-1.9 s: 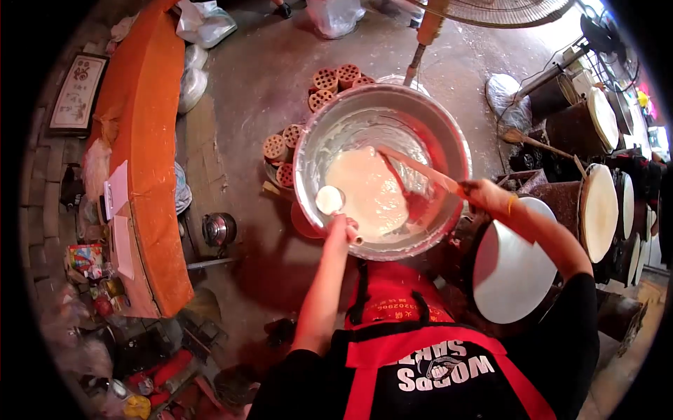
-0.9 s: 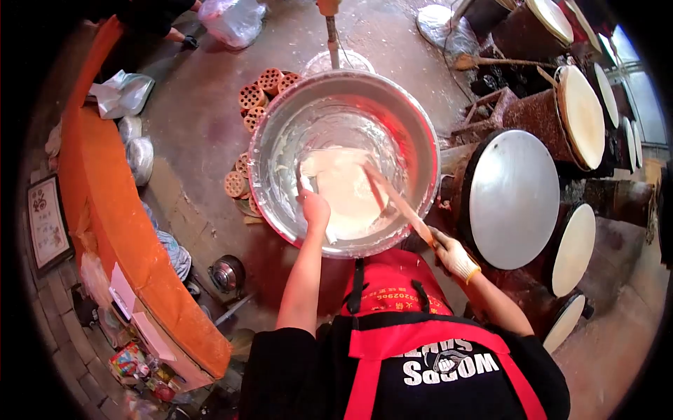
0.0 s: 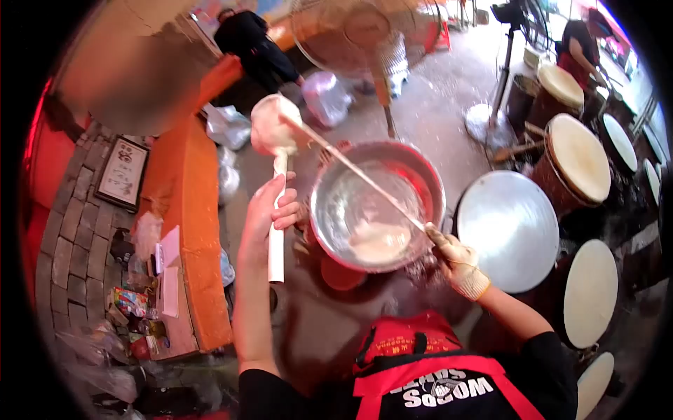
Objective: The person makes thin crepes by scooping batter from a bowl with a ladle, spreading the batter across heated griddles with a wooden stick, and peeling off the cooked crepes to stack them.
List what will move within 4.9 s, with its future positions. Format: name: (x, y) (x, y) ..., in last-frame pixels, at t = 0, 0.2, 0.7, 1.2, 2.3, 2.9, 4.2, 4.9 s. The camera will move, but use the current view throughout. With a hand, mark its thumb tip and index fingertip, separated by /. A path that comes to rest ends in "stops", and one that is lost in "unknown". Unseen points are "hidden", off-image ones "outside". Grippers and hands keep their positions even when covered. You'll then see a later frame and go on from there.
metal ladle with pale handle: (279, 168) (275, 155) (389, 151) (547, 236) (468, 234) (395, 256) (419, 306) (416, 307)
long wooden spreading stick: (368, 181) (360, 164) (495, 226) (572, 281) (517, 283) (514, 271) (524, 263) (545, 281)
left hand: (279, 174)/(292, 176) (277, 160)/(286, 167) (383, 154)/(383, 161) (540, 247)/(538, 232) (469, 253)/(462, 260) (405, 274)/(405, 274) (434, 315)/(431, 322) (429, 316)/(427, 319)
right hand: (441, 255)/(428, 230) (420, 229)/(406, 209) (502, 308)/(513, 288) (566, 309)/(573, 289) (511, 288)/(519, 282) (510, 276)/(516, 268) (531, 266)/(527, 255) (548, 296)/(545, 285)

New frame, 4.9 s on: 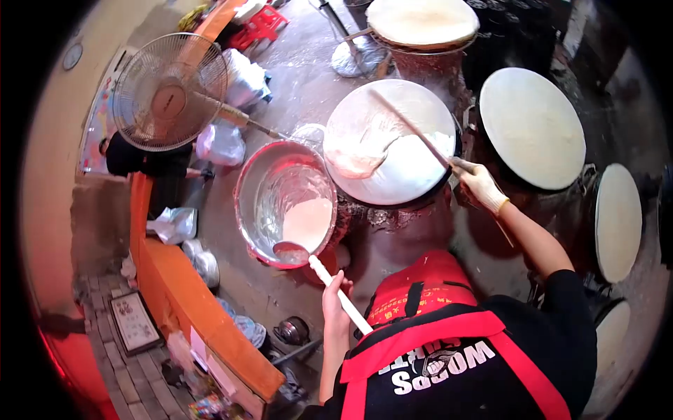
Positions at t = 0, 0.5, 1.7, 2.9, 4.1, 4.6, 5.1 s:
metal ladle with pale handle: (321, 273) (281, 281) (292, 298) (348, 270) (329, 255) (298, 271) (328, 279)
long wooden spreading stick: (442, 160) (361, 207) (348, 222) (446, 208) (424, 225) (378, 254) (445, 256)
left hand: (340, 273)/(341, 276) (299, 292)/(301, 285) (309, 312)/(308, 298) (355, 281)/(359, 279) (329, 257)/(332, 264) (299, 276)/(304, 280) (325, 291)/(328, 292)
right hand: (456, 172)/(448, 162) (359, 227)/(363, 212) (352, 235)/(353, 220) (444, 210)/(444, 197) (431, 256)/(440, 239) (393, 285)/(401, 270) (434, 296)/(456, 280)

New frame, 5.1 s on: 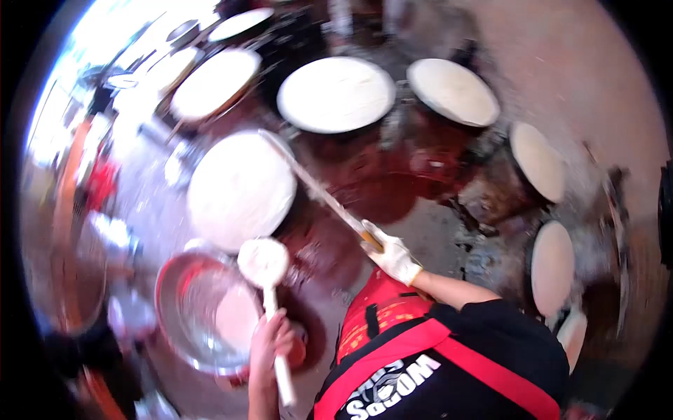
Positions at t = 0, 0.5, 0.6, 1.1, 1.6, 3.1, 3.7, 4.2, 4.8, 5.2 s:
metal ladle with pale handle: (270, 302) (360, 138) (374, 117) (425, 89) (343, 92) (345, 50) (492, 79) (483, 75) (445, 84) (403, 97)
long wooden spreading stick: (342, 212) (428, 104) (434, 92) (440, 40) outside (430, 73) (516, 116) (506, 123) (483, 109) (483, 101)
thin round crepe: (453, 91) (453, 91) (456, 90) (455, 82) (453, 60) hidden (570, 343) stops
left hand: (277, 315)/(281, 315) (365, 152)/(369, 153) (387, 130)/(385, 129) (421, 95)/(433, 94) (345, 96)/(352, 93) (345, 51)/(351, 55) (489, 87)/(485, 81) (486, 79)/(481, 80) (456, 100)/(452, 106) (416, 112)/(413, 125)
right hand: (365, 246)/(368, 221) (446, 123)/(448, 121) (447, 108)/(451, 101) (465, 72)/(464, 73) (436, 8)/(430, 11) (448, 89)/(439, 93) (523, 131)/(520, 121) (506, 134)/(507, 128) (480, 110)/(481, 110) (484, 109)/(483, 99)

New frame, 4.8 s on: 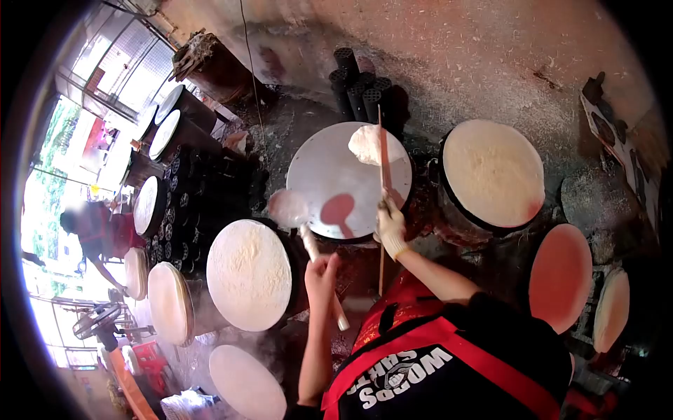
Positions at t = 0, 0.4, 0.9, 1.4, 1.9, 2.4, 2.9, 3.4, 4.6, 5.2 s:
metal ladle with pale handle: (309, 244) (284, 293) (298, 289) (330, 295) (338, 309) (338, 313) (307, 298) (290, 362) (335, 313) (334, 311)
long wooden spreading stick: (384, 194) (377, 186) (357, 191) (374, 184) (383, 175) (399, 186) (434, 234) (296, 237) (408, 234) (413, 189)
left hand: (334, 257)/(335, 263) (306, 303)/(313, 313) (325, 297)/(327, 301) (356, 286)/(362, 296) (350, 308)/(368, 302) (350, 313)/(368, 308) (320, 309)/(335, 311) (294, 375)/(313, 369) (359, 319)/(362, 309) (348, 315)/(352, 316)
right hand: (380, 205)/(383, 195) (384, 198)/(377, 181) (362, 198)/(359, 197) (388, 190)/(374, 184) (405, 176)/(390, 178) (423, 181)/(413, 187) (469, 260)/(459, 260) (297, 239)/(298, 238) (425, 239)/(415, 235) (413, 202)/(410, 192)

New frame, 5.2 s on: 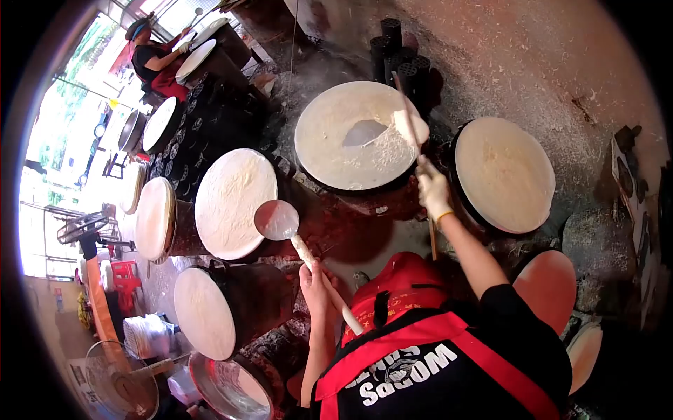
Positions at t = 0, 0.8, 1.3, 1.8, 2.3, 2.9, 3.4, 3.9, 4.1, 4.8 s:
metal ladle with pale handle: (302, 252) (313, 254) (321, 241) (334, 197) (284, 267) (340, 259) (411, 216) (461, 244) (489, 286) (489, 300)
long wooden spreading stick: (417, 160) (420, 171) (389, 183) (369, 214) (368, 208) (445, 182) (557, 176) hidden (584, 404) (568, 374)
thin round crepe: (504, 174) (504, 174) (504, 174) (504, 174) (504, 174) (504, 174) (523, 154) (643, 325) (609, 354) (579, 362)
left hand: (314, 261)/(319, 263) (323, 260)/(325, 259) (329, 249)/(329, 252) (336, 190)/(336, 192) (293, 274)/(290, 279) (335, 269)/(347, 266) (411, 226)/(418, 225) (454, 249)/(460, 252) (480, 293)/(479, 284) (484, 303)/(482, 301)
right hand: (414, 171)/(414, 162) (420, 180)/(422, 171) (405, 201)/(404, 190) (381, 232)/(379, 219) (382, 235)/(385, 218) (463, 207)/(470, 200) (558, 167)/(556, 171) unknown

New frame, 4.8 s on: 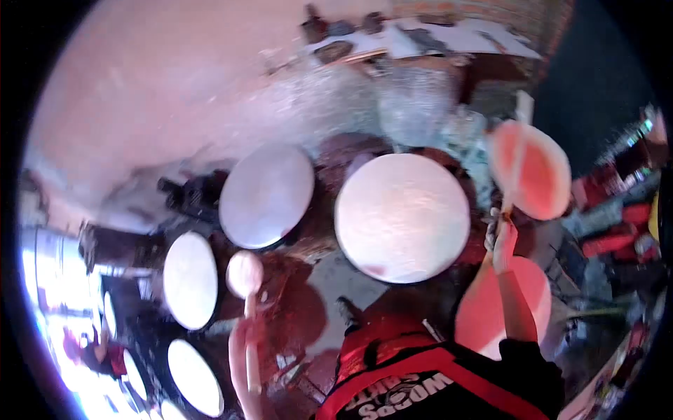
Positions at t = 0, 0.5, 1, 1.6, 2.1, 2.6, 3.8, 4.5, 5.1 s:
metal ladle with pale handle: (249, 310) (236, 190) (251, 169) (192, 248) (185, 270) (193, 282) (213, 309) (212, 292) (207, 351)
long wooden spreading stick: (507, 205) (311, 212) (303, 202) (269, 214) (283, 221) (286, 201) (274, 193) (295, 217) (224, 245)
left hand: (239, 318)/(246, 315) (233, 207)/(229, 201) (256, 170)/(252, 173) (195, 252)/(198, 257) (187, 275)/(191, 279) (203, 284)/(204, 291) (228, 303)/(230, 304) (229, 297)/(229, 290) (219, 357)/(222, 350)
right hand: (502, 217)/(494, 213) (331, 235)/(323, 218) (301, 221)/(305, 210) (265, 208)/(272, 198) (277, 215)/(280, 211) (281, 210)/(282, 200) (296, 186)/(288, 186) (321, 222)/(318, 219) (225, 248)/(226, 248)

